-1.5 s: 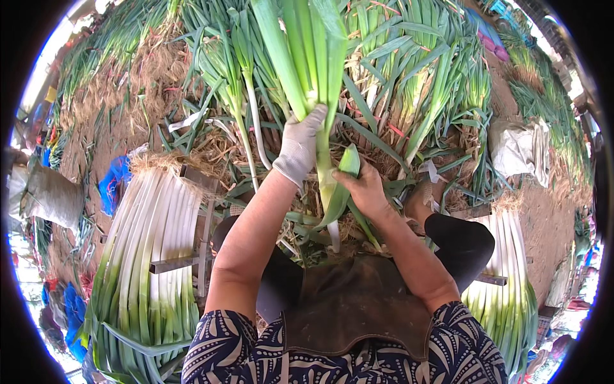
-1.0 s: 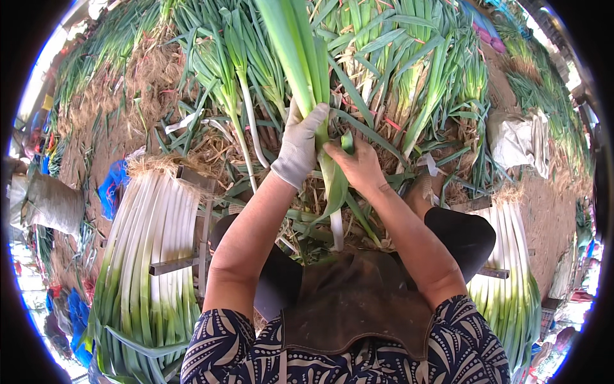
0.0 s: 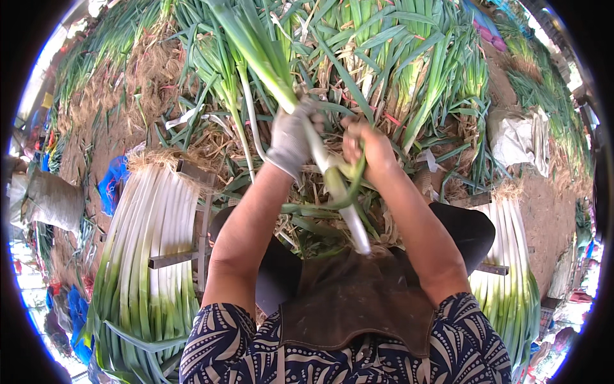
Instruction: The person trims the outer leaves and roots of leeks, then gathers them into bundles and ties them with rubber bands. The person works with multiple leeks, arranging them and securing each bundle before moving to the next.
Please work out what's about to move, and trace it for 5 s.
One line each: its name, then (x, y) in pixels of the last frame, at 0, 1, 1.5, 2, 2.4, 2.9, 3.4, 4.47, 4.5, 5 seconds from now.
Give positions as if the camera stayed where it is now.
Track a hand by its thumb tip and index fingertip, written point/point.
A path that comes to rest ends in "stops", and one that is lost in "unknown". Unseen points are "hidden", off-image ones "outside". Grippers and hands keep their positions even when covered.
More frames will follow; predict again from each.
leek with green leaves: (303, 123) (241, 130) (266, 107) (266, 114) (219, 127) (121, 278) hidden hidden hidden hidden
leek with green leaves: (422, 115) (422, 115) (422, 115) (422, 115) (422, 115) (422, 115) (422, 108) (378, 71) (369, 75) (295, 124)
left hand: (311, 100)/(311, 99) (222, 98)/(218, 103) (264, 81)/(264, 76) (274, 85)/(262, 87) (208, 96)/(200, 102) (90, 266)/(99, 263) (197, 380)/(201, 381) (341, 92)/(334, 77) (332, 95)/(325, 81) (255, 113)/(302, 100)
right hand: (352, 127)/(342, 124) (363, 221)/(375, 178) (306, 184)/(316, 165) (314, 188)/(324, 185) (366, 239)/(370, 224) (321, 196)/(320, 194) (400, 130)/(407, 132) (332, 156)/(346, 127) (326, 166)/(343, 133) (302, 157)/(302, 138)

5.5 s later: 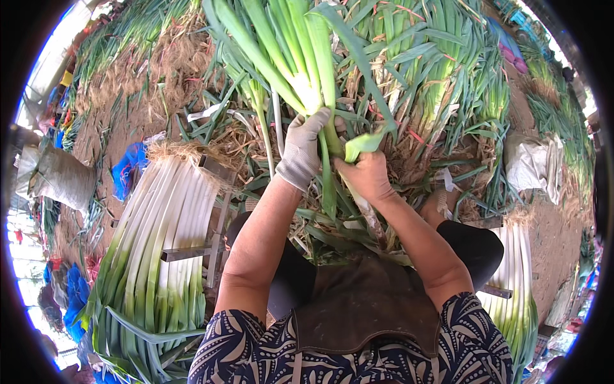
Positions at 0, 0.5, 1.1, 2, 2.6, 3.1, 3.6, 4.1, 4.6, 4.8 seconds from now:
leek with green leaves: (321, 120) (315, 127) (337, 127) (343, 124) (330, 115) (299, 128) (273, 129) (290, 131) (273, 131) (289, 135)
left hand: (326, 111)/(331, 107) (308, 105)/(322, 104) (310, 106)/(342, 94) (354, 127)/(352, 115) (338, 104)/(341, 98) (295, 97)/(290, 97) (258, 94)/(258, 97) (279, 89)/(281, 90) (249, 94)/(245, 96) (272, 95)/(267, 97)
right hand: (334, 162)/(343, 142) (387, 234)/(399, 226) (335, 183)/(330, 180) (352, 167)/(354, 155) (358, 147)/(350, 141) (385, 255)/(386, 250) (424, 278)/(426, 266) (349, 198)/(339, 192) (424, 255)/(430, 242) (376, 220)/(390, 190)

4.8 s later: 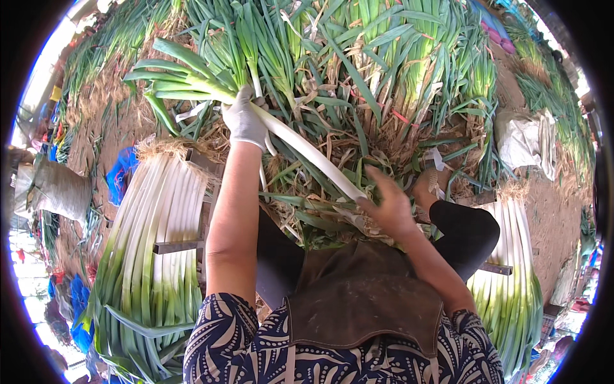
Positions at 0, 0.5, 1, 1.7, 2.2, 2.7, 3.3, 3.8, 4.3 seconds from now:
leek with green leaves: (264, 119) (274, 101) (180, 160) outside hidden hidden hidden hidden hidden
leek with green leaves: (289, 96) (289, 96) (289, 96) (289, 96) (289, 96) (289, 96) (289, 89) (314, 86) (335, 107)
left hand: (248, 85)/(244, 87) (254, 75)/(263, 74) (155, 131)/(155, 133) outside (216, 240)/(225, 231) (332, 126)/(334, 123) (340, 142)/(345, 139) (315, 107)/(315, 111) (349, 113)/(347, 103)
right hand: (360, 198)/(371, 167) (333, 193)/(319, 185) (310, 215)/(299, 208) (362, 177)/(360, 175) (354, 221)/(359, 215) (325, 151)/(323, 150) (310, 147)/(322, 152) (361, 209)/(358, 205) (351, 150)/(355, 128)

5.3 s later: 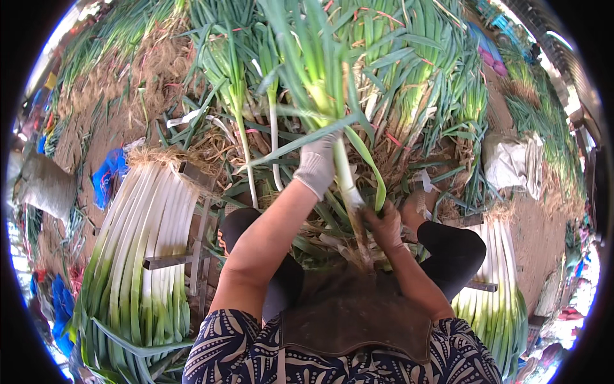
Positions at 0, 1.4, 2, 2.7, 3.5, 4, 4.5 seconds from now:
leek with green leaves: (335, 139) (325, 136) (319, 140) (230, 132) (340, 144) (345, 155) (362, 150)
left hand: (342, 127)/(338, 127) (324, 114)/(338, 115) (324, 113)/(325, 112) (223, 100)/(223, 103) (347, 146)/(345, 116) (343, 133)/(356, 126) (369, 156)/(358, 114)
right hand: (365, 210)/(374, 206) (340, 155)/(334, 144) (335, 157)/(340, 146) (421, 330)/(422, 329) (335, 182)/(342, 163) (352, 161)/(349, 145) (346, 171)/(350, 151)

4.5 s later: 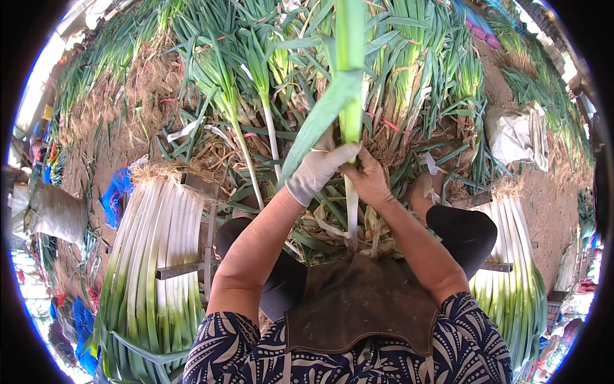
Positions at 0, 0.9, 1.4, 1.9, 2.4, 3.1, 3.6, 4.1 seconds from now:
leek with green leaves: (351, 139) (329, 138) (334, 146) (335, 144) (333, 146) (319, 144) (319, 149) (351, 149)
left hand: (357, 145)/(343, 104) (334, 123)/(329, 117) (323, 119)/(336, 114) (322, 115)/(342, 114) (317, 110)/(336, 110) (308, 105)/(311, 100) (313, 105)/(304, 99) (361, 146)/(353, 133)
right hand: (340, 163)/(342, 142) (340, 169)/(344, 161) (343, 179)/(345, 163) (344, 156)/(343, 150) (336, 174)/(337, 160) (332, 216)/(334, 206) (324, 182)/(325, 178) (362, 106)/(358, 110)

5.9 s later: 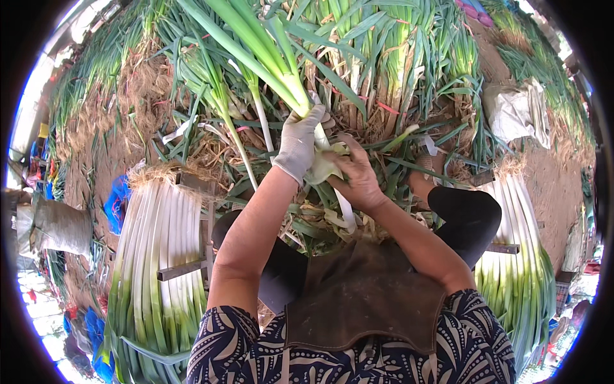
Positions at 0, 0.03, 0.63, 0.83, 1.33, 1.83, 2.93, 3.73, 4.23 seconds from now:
leek with green leaves: (312, 120) (312, 119) (289, 118) (301, 119) (295, 119) (298, 119) (268, 126) (282, 129) (245, 141)
left hand: (321, 107)/(320, 107) (319, 106)/(319, 105) (283, 85)/(289, 88) (295, 88)/(303, 90) (270, 79)/(296, 82) (275, 84)/(301, 79) (229, 86)/(262, 75) (265, 78)/(274, 79) (217, 100)/(221, 106)
right hand: (338, 175)/(337, 153) (330, 174)/(325, 154) (351, 170)/(354, 161) (322, 151)/(324, 143) (339, 159)/(320, 170) (322, 141)/(310, 145) (346, 190)/(330, 202) (343, 202)/(342, 204) (403, 272)/(411, 272)

